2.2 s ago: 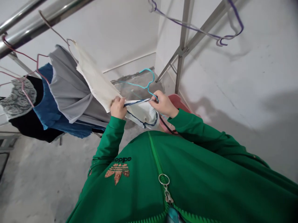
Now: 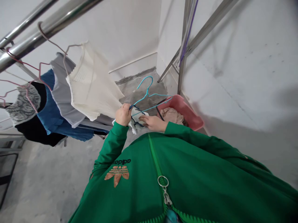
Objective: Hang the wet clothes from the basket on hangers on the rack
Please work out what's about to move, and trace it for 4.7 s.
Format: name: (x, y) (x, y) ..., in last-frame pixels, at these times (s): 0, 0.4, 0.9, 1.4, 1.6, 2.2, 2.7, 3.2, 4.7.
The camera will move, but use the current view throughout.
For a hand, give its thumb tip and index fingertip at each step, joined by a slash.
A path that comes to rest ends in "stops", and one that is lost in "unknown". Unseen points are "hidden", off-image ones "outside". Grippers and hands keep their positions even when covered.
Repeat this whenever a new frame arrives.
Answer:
white top with blue trim: (137, 120) (132, 120) (132, 123) (132, 120) (133, 120) (131, 117) (136, 112) (150, 107) (156, 102)
turquoise hanger: (149, 99) (136, 101) (140, 106) (130, 106) (127, 103) (122, 104) (129, 100) (139, 73) (145, 59)
left hand: (131, 108)/(132, 107) (120, 110)/(121, 110) (122, 113)/(123, 115) (111, 116)/(112, 114) (111, 114)/(112, 113) (109, 115)/(110, 113) (118, 110)/(116, 108) (117, 101)/(116, 102) (115, 87)/(112, 82)
right hand: (143, 124)/(140, 121) (152, 120)/(146, 116) (150, 121)/(145, 120) (159, 112)/(158, 111) (158, 113)/(157, 112) (159, 118)/(155, 116) (157, 98)/(154, 98) (183, 74)/(179, 75) (188, 80)/(185, 83)

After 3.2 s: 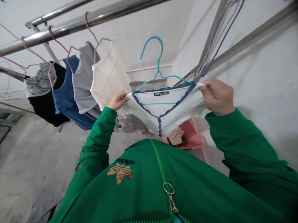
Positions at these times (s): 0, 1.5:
white top with blue trim: (161, 111) (168, 107)
turquoise hanger: (159, 77) (170, 66)
left hand: (130, 98)/(128, 99) (131, 85)/(130, 80)
right hand: (202, 87)/(197, 88) (208, 93)/(202, 96)

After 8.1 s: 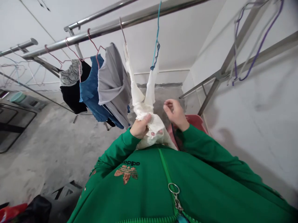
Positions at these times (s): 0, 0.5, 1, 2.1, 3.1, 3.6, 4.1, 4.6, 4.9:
cream lace top: (154, 131) (143, 123) (163, 129) (165, 134) (178, 118) (188, 127) (193, 129) (176, 120) (179, 123)
grey hanger: (247, 40) (247, 40) (247, 40) outside outside (243, 119) (272, 107) (232, 101) (206, 97)
left hand: (150, 114)/(156, 118) (145, 105)/(152, 107) (146, 117)/(146, 113) (166, 120)/(160, 125) (181, 94)/(177, 100) (191, 109)/(189, 110) (191, 101)/(187, 102) (177, 98)/(171, 99) (165, 100)/(161, 102)
right hand: (163, 108)/(165, 105) (153, 118)/(152, 116) (166, 119)/(161, 117) (276, 32)/(271, 32) (289, 132)/(280, 138) (216, 114)/(208, 119) (217, 119)/(210, 116) (193, 132)/(193, 130) (209, 126)/(212, 120)

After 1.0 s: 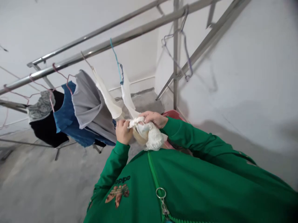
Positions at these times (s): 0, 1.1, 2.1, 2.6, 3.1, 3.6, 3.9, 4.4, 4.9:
cream lace top: (148, 133) (151, 137) (157, 119) (168, 124) (171, 124) (157, 121) (160, 123) (161, 126) (155, 122)
grey hanger: (176, 43) (183, 34) (222, 107) (185, 109) (197, 95) (177, 97) (163, 98) (166, 102) (161, 95)
left hand: (131, 127)/(130, 123) (147, 124)/(144, 130) (151, 99)/(151, 104) (163, 109)/(163, 110) (161, 103)/(159, 104) (149, 103)/(146, 105) (142, 107)/(140, 110) (149, 109)/(146, 111) (140, 104)/(136, 109)
right hand: (146, 123)/(142, 123) (189, 50)/(187, 49) (222, 106)/(220, 112) (180, 108)/(177, 113) (181, 111)/(176, 111) (174, 127)/(173, 125) (182, 118)/(182, 112) (182, 108)/(180, 110) (182, 119)/(181, 118)

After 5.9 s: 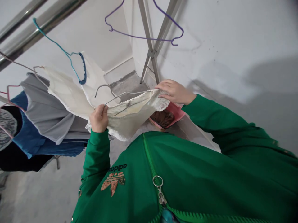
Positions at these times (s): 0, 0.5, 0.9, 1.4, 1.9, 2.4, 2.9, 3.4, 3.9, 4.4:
cream lace top: (131, 115) (137, 113) (153, 112) (158, 108) (180, 121) (175, 109) (116, 83) (115, 91) (113, 81) (114, 81)
grey hanger: (120, 99) (119, 96) (133, 86) (141, 80) (160, 86) (148, 50) (82, 27) (87, 42) (85, 35) (87, 34)
left hand: (107, 107)/(107, 108) (107, 103)/(107, 103) (111, 112)/(111, 110) (114, 103)/(116, 104) (118, 103)/(118, 100) (128, 116)/(129, 109) (132, 127)/(133, 122) (135, 129)/(136, 124) (137, 129)/(138, 125) (138, 129)/(139, 126)
right hand: (158, 97)/(154, 89) (159, 90)/(156, 91) (183, 78)/(180, 80) (195, 78)/(192, 80) (214, 99)/(205, 97) (195, 84)/(192, 74) (120, 60)/(123, 65) (119, 69)/(117, 69) stops

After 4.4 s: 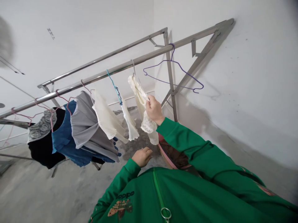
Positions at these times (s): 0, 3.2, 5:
cream lace top: (143, 108) (145, 95) (145, 95)
khaki garment: (175, 156) (180, 137) (120, 165)
left hand: (151, 157)/(152, 154) (152, 125)/(162, 126) unknown
right hand: (147, 102)/(145, 99) (210, 121)/(208, 111) (126, 155)/(127, 151)

